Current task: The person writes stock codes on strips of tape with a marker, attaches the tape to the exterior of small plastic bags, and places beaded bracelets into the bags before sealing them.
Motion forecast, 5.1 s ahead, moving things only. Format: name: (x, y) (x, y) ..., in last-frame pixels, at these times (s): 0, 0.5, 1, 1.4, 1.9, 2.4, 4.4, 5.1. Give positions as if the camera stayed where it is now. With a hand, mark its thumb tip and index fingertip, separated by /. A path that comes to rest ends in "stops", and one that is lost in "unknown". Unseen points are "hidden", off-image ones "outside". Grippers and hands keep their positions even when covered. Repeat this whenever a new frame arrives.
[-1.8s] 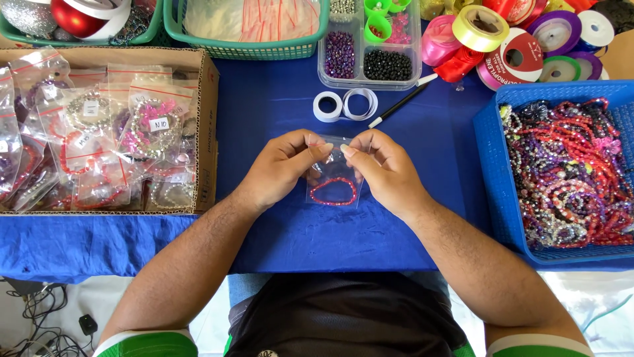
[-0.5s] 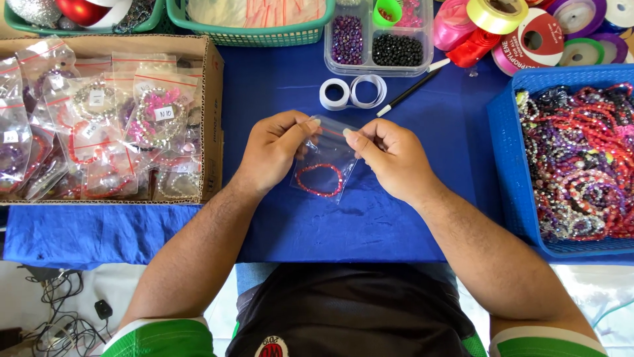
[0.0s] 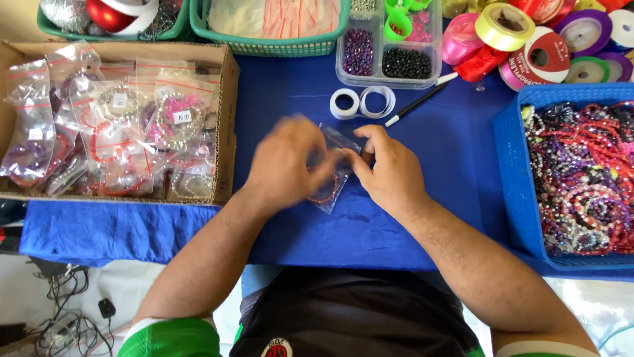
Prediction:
clear zip bag containing a plain red bead bracelet: (332, 171) (271, 97) (274, 86) stops
red bead bracelet with pink flower charm: hidden hidden hidden hidden (608, 139) outside (373, 169) (373, 169)
left hand: (331, 155)/(316, 142) (320, 137)/(285, 122) (330, 139)/(294, 104) (350, 156)/(342, 131) (352, 167)/(350, 156) (351, 161)/(350, 150) unknown
right hand: (343, 155)/(361, 138) (341, 160)/(351, 147) (338, 175)/(345, 168) (407, 205)/(415, 190) (586, 144)/(592, 130) outside (376, 133)/(385, 139) (371, 162)/(370, 149)

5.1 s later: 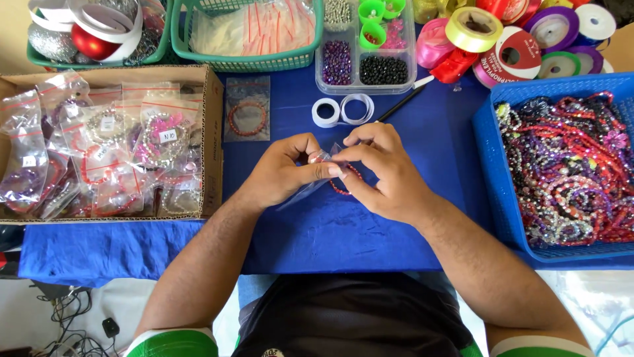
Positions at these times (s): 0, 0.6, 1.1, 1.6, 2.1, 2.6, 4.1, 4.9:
red bead bracelet with pink flower charm: (345, 179) (345, 179) (345, 179) (352, 139) (346, 126) (344, 132) (316, 177) (328, 175)
small clear zip bag with red seal line: (310, 177) (310, 166) (309, 161) (318, 164) (315, 162) (315, 155) (321, 167) (334, 165)
left hand: (332, 170)/(316, 165) (328, 162)/(337, 142) (324, 153)/(318, 134) (330, 170)/(321, 139) (325, 166)/(317, 135) (323, 156)/(316, 121) (331, 159)/(317, 116) (320, 140)/(325, 144)
right hand: (344, 170)/(340, 157) (344, 171)/(349, 164) (345, 184)/(358, 153) (357, 161)/(367, 135) (363, 140)/(369, 127) (375, 139)/(372, 130) (343, 169)/(340, 152) (356, 141)/(355, 147)

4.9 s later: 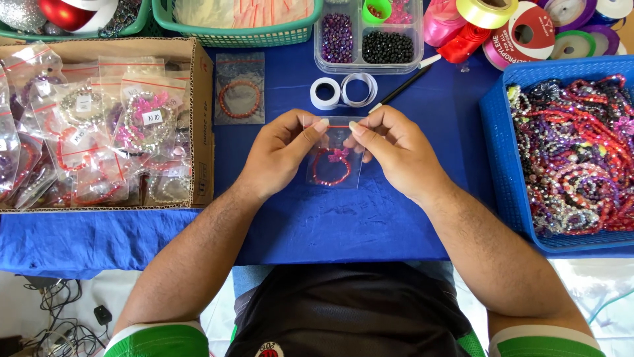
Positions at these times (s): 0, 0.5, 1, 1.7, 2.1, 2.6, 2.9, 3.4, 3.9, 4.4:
red bead bracelet with pink flower charm: (331, 166) (338, 176) (340, 171) (341, 179) (344, 180) (331, 171) (327, 174) (298, 159) (267, 124) (236, 89)
small clear zip bag with red seal line: (335, 154) (340, 161) (342, 157) (342, 166) (345, 167) (333, 156) (330, 159) (313, 138) (245, 92) (239, 81)
left hand: (320, 127)/(325, 131) (321, 128)/(321, 134) (321, 126)/(321, 133) (325, 131)/(328, 138) (328, 133)/(333, 141) (312, 121)/(311, 131) (311, 121)/(311, 132) (312, 150)/(295, 135) (363, 209)/(348, 203) (365, 208)/(367, 194)
right hand: (359, 128)/(358, 134) (361, 128)/(360, 132) (357, 127)/(357, 131) (347, 138)/(345, 141) (346, 137)/(343, 140) (356, 130)/(351, 138) (357, 133)/(350, 140) (326, 131)/(328, 132) (252, 107)/(247, 81) (245, 118)/(243, 99)

